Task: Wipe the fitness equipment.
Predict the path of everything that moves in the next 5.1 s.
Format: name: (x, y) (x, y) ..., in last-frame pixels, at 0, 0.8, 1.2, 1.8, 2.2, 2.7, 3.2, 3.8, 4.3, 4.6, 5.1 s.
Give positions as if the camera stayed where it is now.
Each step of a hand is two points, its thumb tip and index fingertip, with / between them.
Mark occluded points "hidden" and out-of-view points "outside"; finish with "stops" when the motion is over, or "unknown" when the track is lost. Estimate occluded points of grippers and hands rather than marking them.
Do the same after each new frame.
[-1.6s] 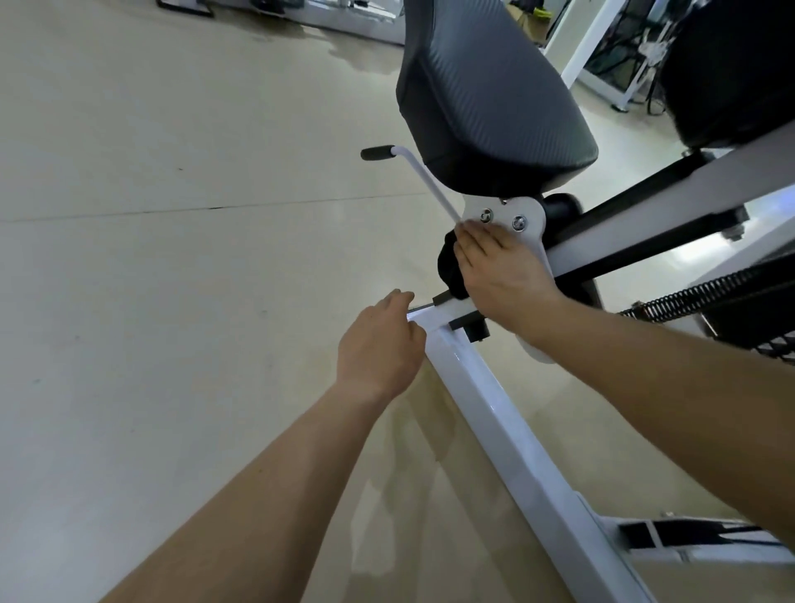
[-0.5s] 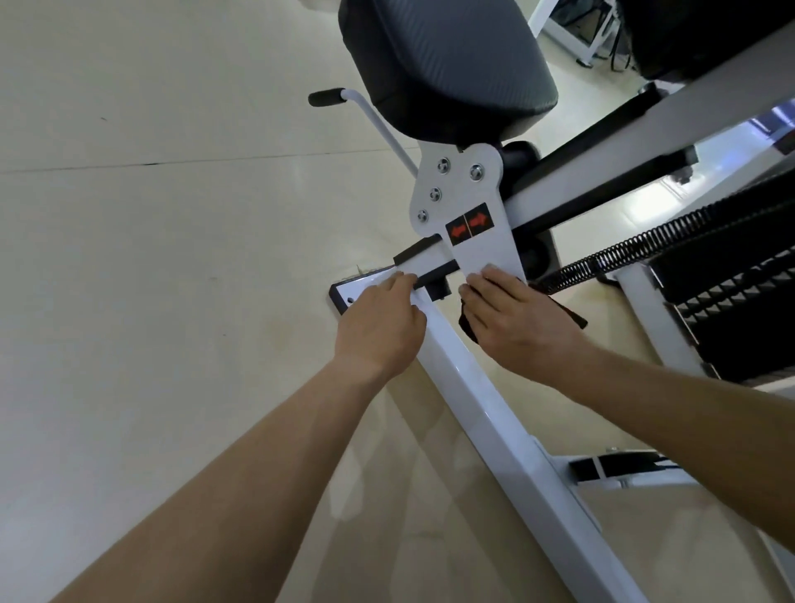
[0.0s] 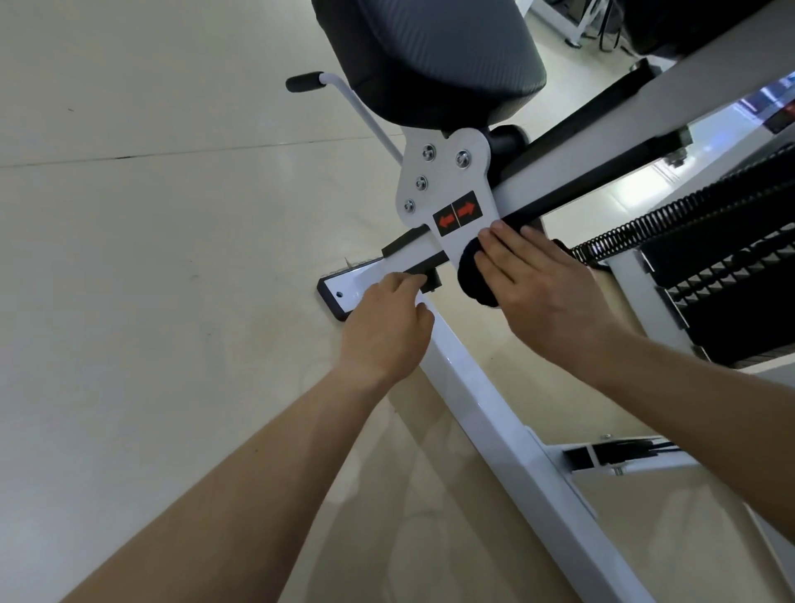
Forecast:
black cloth: (477, 276) (407, 253) (436, 261) (423, 271) (414, 275) (381, 311) (439, 352) (460, 359) (415, 308) (423, 317) (405, 298)
left hand: (417, 299)/(423, 270) (401, 247)/(379, 240) (425, 247)/(434, 264) (411, 250)/(405, 255) (401, 255)/(398, 264) (362, 282)/(360, 286) (426, 347)/(438, 332) (431, 352)/(442, 329) (402, 311)/(404, 287) (417, 345)/(429, 315) (408, 308)/(393, 284)
right hand: (508, 264)/(493, 248) (440, 373)/(433, 354) (444, 382)/(446, 360) (434, 366)/(438, 333) (429, 359)/(431, 330) (418, 347)/(420, 324) (447, 364)/(457, 319) (471, 367)/(472, 339) (410, 320)/(430, 292) (426, 335)/(441, 306) (410, 303)/(416, 289)

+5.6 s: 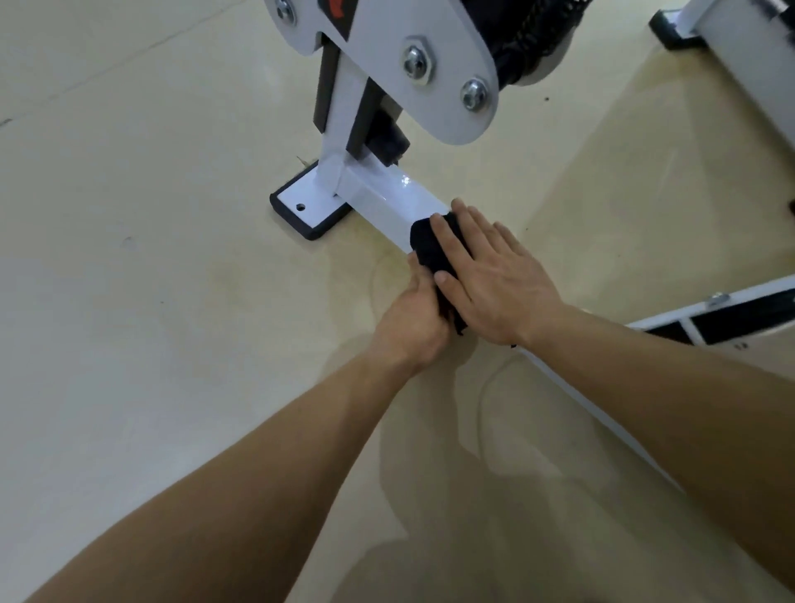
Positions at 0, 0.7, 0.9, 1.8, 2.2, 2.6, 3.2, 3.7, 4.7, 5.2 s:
black cloth: (435, 251) (500, 315) (544, 348) (763, 521) (700, 449) outside outside outside outside outside
left hand: (458, 294)/(431, 242) (502, 335)/(511, 289) (535, 373)/(555, 330) (783, 592)/(773, 489) (686, 480)/(697, 417) outside outside outside outside outside
right hand: (442, 268)/(441, 216) (511, 352)/(538, 290) (567, 401)/(589, 333) (747, 571)/outside (715, 472)/(751, 419) outside outside outside outside outside

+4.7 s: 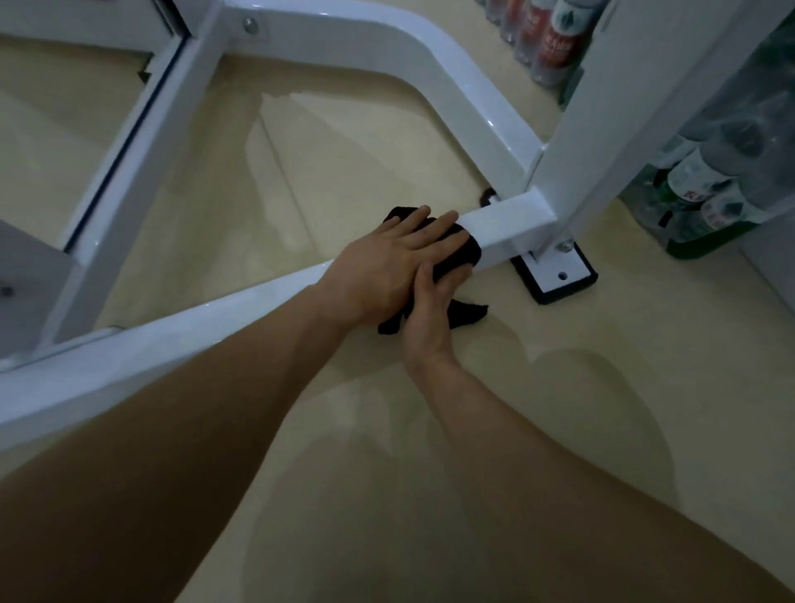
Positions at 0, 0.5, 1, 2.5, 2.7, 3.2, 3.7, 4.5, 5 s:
black cloth: (441, 261) (349, 305) (235, 337) (3, 430) outside outside outside (439, 309) (694, 281)
left hand: (434, 272)/(453, 233) (331, 278)/(360, 240) (229, 343)/(197, 286) (1, 440)/outside outside outside outside (400, 300)/(394, 292) (652, 225)/(640, 205)
right hand: (418, 250)/(466, 248) (354, 322)/(381, 257) (247, 355)/(200, 265) (46, 412)/outside outside outside outside (505, 296)/(487, 277) (748, 288)/(758, 287)

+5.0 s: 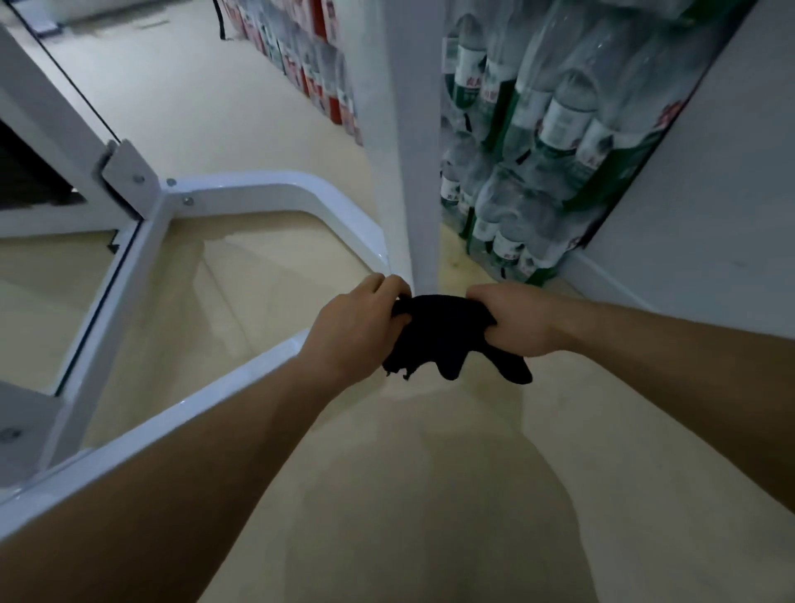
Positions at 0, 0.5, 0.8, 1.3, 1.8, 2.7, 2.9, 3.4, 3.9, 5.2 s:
black cloth: (445, 331) (432, 74) outside (490, 235) hidden hidden hidden hidden hidden hidden
left hand: (406, 306)/(405, 294) (325, 78)/(355, 59) outside (453, 223)/(441, 193) unknown
right hand: (481, 327)/(478, 326) (493, 63)/(515, 38) outside (519, 223)/(514, 193) unknown

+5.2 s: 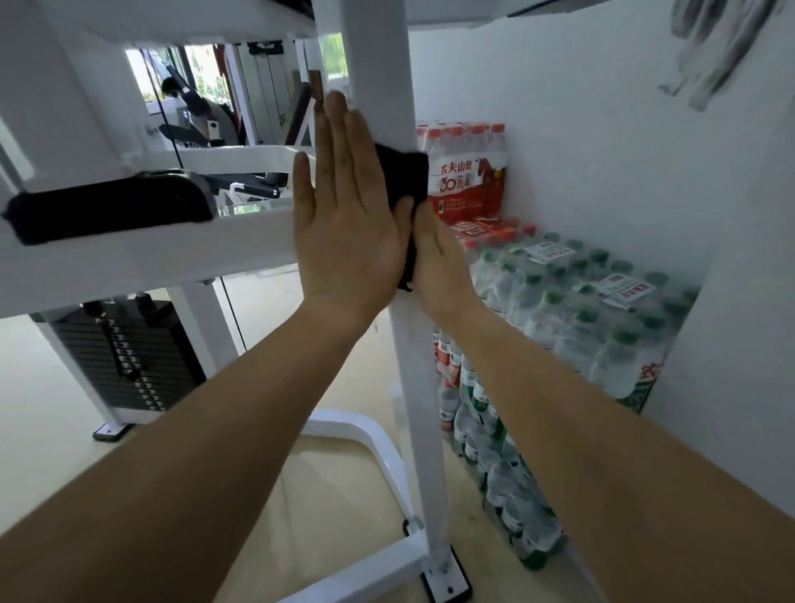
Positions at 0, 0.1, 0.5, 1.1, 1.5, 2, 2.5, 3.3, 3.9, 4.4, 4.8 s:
black cloth: (402, 187) (413, 223) (395, 220) (396, 276) (393, 260) (396, 307) (412, 401) (423, 476) (422, 474) (429, 524) (433, 548)
left hand: (397, 181)/(342, 116) (404, 222)/(361, 160) (375, 204)/(370, 173) (391, 289)/(366, 270) (398, 278)/(350, 252) (400, 307)/(370, 285) (421, 406)/(383, 371) (428, 482)/(399, 449) (428, 478)/(398, 444) (433, 531)/(406, 495) (435, 552)/(413, 517)
right hand: (424, 205)/(388, 213) (424, 236)/(395, 239) (410, 210)/(390, 211) (412, 269)/(396, 260) (419, 251)/(400, 244) (422, 294)/(399, 291) (434, 397)/(418, 382) (443, 467)/(427, 459) (442, 463)/(428, 452) (445, 518)/(433, 516) (446, 544)/(439, 547)

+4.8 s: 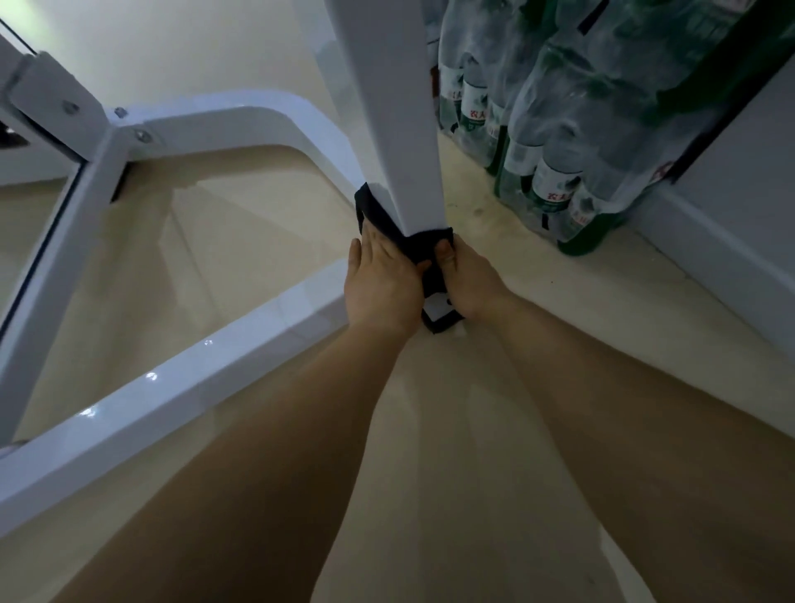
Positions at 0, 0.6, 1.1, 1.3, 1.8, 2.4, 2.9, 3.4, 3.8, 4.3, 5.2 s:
black cloth: (415, 249) (402, 395) hidden hidden hidden hidden hidden hidden hidden hidden hidden
left hand: (419, 253)/(373, 206) (380, 385)/(355, 363) unknown
right hand: (438, 237)/(427, 247) (400, 363)/(422, 351) unknown

